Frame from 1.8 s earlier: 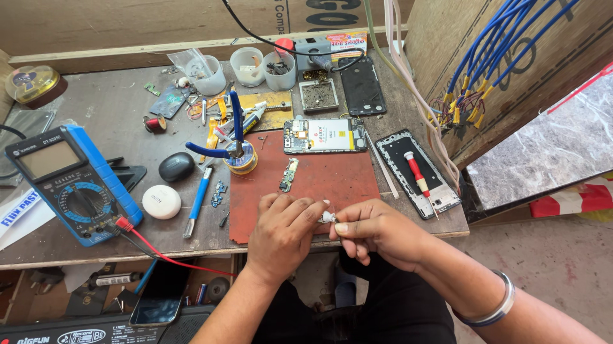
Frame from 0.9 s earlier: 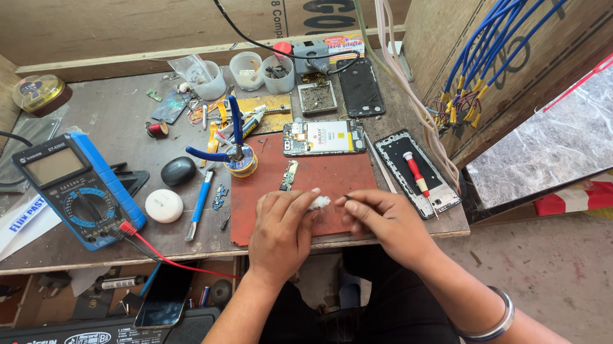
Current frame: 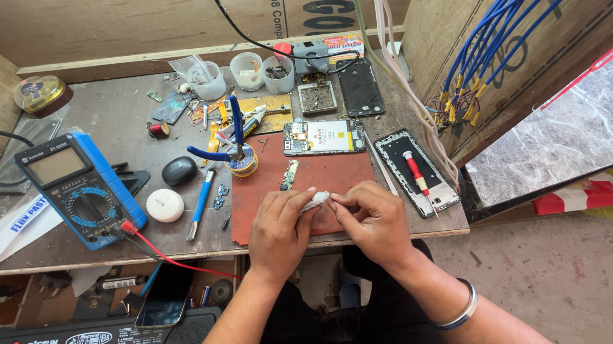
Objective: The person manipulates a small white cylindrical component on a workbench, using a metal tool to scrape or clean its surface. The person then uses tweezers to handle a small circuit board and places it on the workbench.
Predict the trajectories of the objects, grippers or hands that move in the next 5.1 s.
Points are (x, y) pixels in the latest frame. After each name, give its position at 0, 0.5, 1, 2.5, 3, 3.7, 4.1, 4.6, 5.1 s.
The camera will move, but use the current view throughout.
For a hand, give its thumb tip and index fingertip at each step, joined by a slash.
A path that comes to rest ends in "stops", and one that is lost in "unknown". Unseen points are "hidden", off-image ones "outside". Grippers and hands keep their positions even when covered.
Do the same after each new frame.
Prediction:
small white glue tube: (314, 201) (314, 200) (310, 202) (311, 209) (312, 206) (317, 208) (321, 214) (314, 202) (317, 202)
left hand: (315, 206)/(312, 190) (314, 206)/(311, 188) (314, 209)/(311, 192) (309, 214)/(315, 197) (304, 210)/(313, 192) (306, 212)/(318, 193) (307, 215)/(320, 200) (307, 207)/(312, 189) (310, 208)/(317, 188)

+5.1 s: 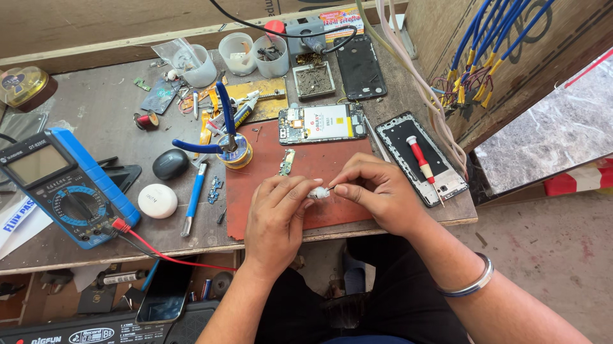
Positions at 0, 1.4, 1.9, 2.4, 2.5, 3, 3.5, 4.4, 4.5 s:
small white glue tube: (316, 193) (312, 196) (307, 194) (298, 193) (299, 194) (302, 196) (301, 195) (295, 195) (296, 195)
small metal scalpel blade: (330, 188) (324, 195) (320, 194) (327, 182) (324, 185) (321, 193) hidden hidden hidden
left hand: (309, 199)/(316, 179) (305, 198)/(310, 184) (304, 197)/(302, 187) (301, 196)/(294, 186) (301, 196)/(295, 186) (305, 198)/(300, 187) (302, 197)/(298, 189) (297, 198)/(289, 187) (298, 198)/(289, 188)
right hand: (340, 190)/(335, 188) (330, 200)/(328, 200) (328, 195)/(326, 198) (334, 191)/(331, 187) (332, 194)/(328, 187) (328, 199)/(325, 193) (323, 200)/(319, 200) (326, 189)/(322, 182) (329, 190)/(325, 180)

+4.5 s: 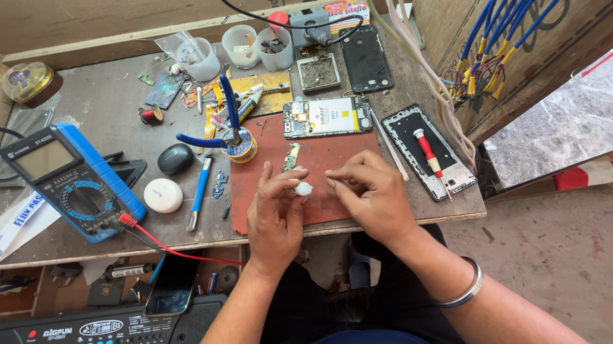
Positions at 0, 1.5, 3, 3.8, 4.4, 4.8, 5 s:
small white glue tube: (301, 189) (307, 189) (314, 203) (308, 203) stops
small metal scalpel blade: hidden hidden hidden (332, 181) (338, 200) (328, 204) (328, 204)
left hand: (302, 192)/(294, 182) (309, 194)/(305, 178) (315, 206)/(317, 191) (311, 206)/(308, 191) stops
right hand: (334, 184)/(330, 175) (336, 190)/(331, 180) (341, 199)/(335, 195) (342, 186)/(338, 181) (345, 212)/(342, 201) (338, 215)/(338, 203) (338, 215)/(337, 202)

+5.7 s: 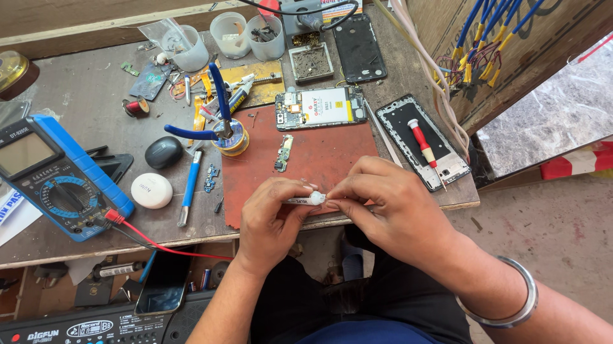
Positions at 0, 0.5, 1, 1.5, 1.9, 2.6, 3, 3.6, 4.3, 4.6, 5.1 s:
small white glue tube: (306, 200) (309, 202) (314, 201) (296, 201) (291, 200) (295, 200) (296, 200) (297, 202) (297, 203) (299, 203) (303, 202)
small metal scalpel blade: hidden hidden (329, 200) (340, 197) (337, 165) stops
long metal tweezers: (384, 137) (384, 137) (384, 137) (384, 137) (384, 137) (377, 132) (387, 134) (363, 262) (378, 231) (378, 227) (379, 233)
red precision screwdriver: (426, 149) (426, 149) (426, 149) (426, 149) (426, 149) (424, 169) (423, 178) (422, 151) stops
left hand: (313, 201)/(308, 188) (314, 201)/(305, 194) (316, 201)/(303, 195) (305, 201)/(291, 189) (304, 200)/(286, 189) (307, 201)/(290, 189) (309, 202)/(292, 189) (308, 202)/(291, 191) (309, 203)/(293, 192) (310, 202)/(294, 193) (311, 204)/(300, 193)
right hand: (335, 206)/(335, 197) (329, 206)/(332, 205) (339, 202)/(336, 203) (347, 205)/(343, 199) (342, 175)/(345, 166) (375, 134)/(376, 119) (385, 131)/(388, 104) (365, 251)/(347, 226) (334, 225)/(334, 209) (337, 222)/(335, 207) (338, 221)/(337, 206)

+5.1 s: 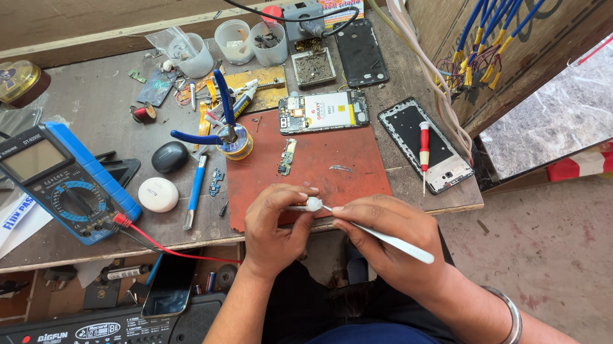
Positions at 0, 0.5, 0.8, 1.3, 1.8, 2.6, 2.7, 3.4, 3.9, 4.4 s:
small white glue tube: (306, 205) (308, 206) (308, 207) (311, 211) (315, 215) (322, 214) (324, 217) (318, 213) (306, 209) (304, 209)
long metal tweezers: (380, 235) (387, 200) (385, 190) (380, 185) (386, 179) (396, 209) (397, 198) (384, 209) (403, 234) (411, 244)
left hand: (315, 207)/(303, 196) (322, 210)/(313, 194) (325, 212)/(315, 195) (329, 217)/(317, 201) (333, 223)/(322, 204) (333, 222)/(325, 207) (332, 223)/(328, 209) (322, 216)/(316, 207) (323, 212)/(307, 202) (325, 215)/(306, 198)
right hand: (341, 224)/(340, 209) (358, 203)/(351, 193) (364, 195)/(351, 191) (367, 187)/(354, 192) (367, 189)/(358, 193) (361, 215)/(361, 207) (365, 211)/(364, 209) (369, 204)/(359, 209) (375, 229)/(372, 220) (380, 238)/(383, 228)

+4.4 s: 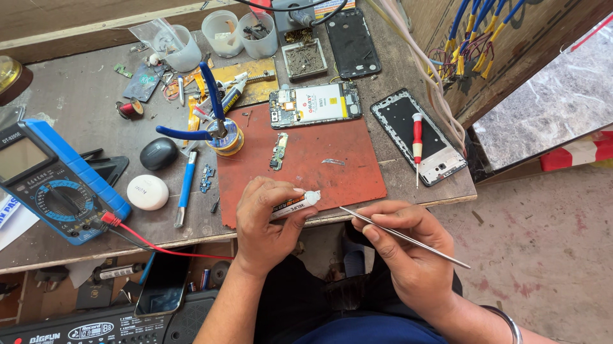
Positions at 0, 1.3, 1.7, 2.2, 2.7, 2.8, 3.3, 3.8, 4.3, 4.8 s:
small white glue tube: (297, 204) (309, 206) (314, 208) (325, 218) (317, 215) (316, 215) (314, 205) (300, 205) (292, 200) (299, 203)
long metal tweezers: (404, 237) (390, 230) (391, 219) (382, 191) (377, 191) (385, 187) (408, 194) (395, 213) (378, 223) (374, 228)
left hand: (318, 209)/(298, 193) (313, 213)/(312, 190) (317, 213)/(317, 191) (326, 224)/(327, 203) (319, 218)/(318, 199) (318, 218)/(316, 199) (329, 214)/(317, 188) (309, 209)/(305, 191) (296, 205)/(290, 188) (301, 206)/(298, 191)
right hand: (374, 232)/(377, 221) (355, 228)/(358, 219) (358, 218)/(361, 215) (367, 198)/(369, 200) (368, 197)/(367, 199) (376, 193)/(373, 194) (386, 193)/(383, 192) (384, 215)/(365, 203) (359, 228)/(364, 216) (352, 229)/(354, 217)

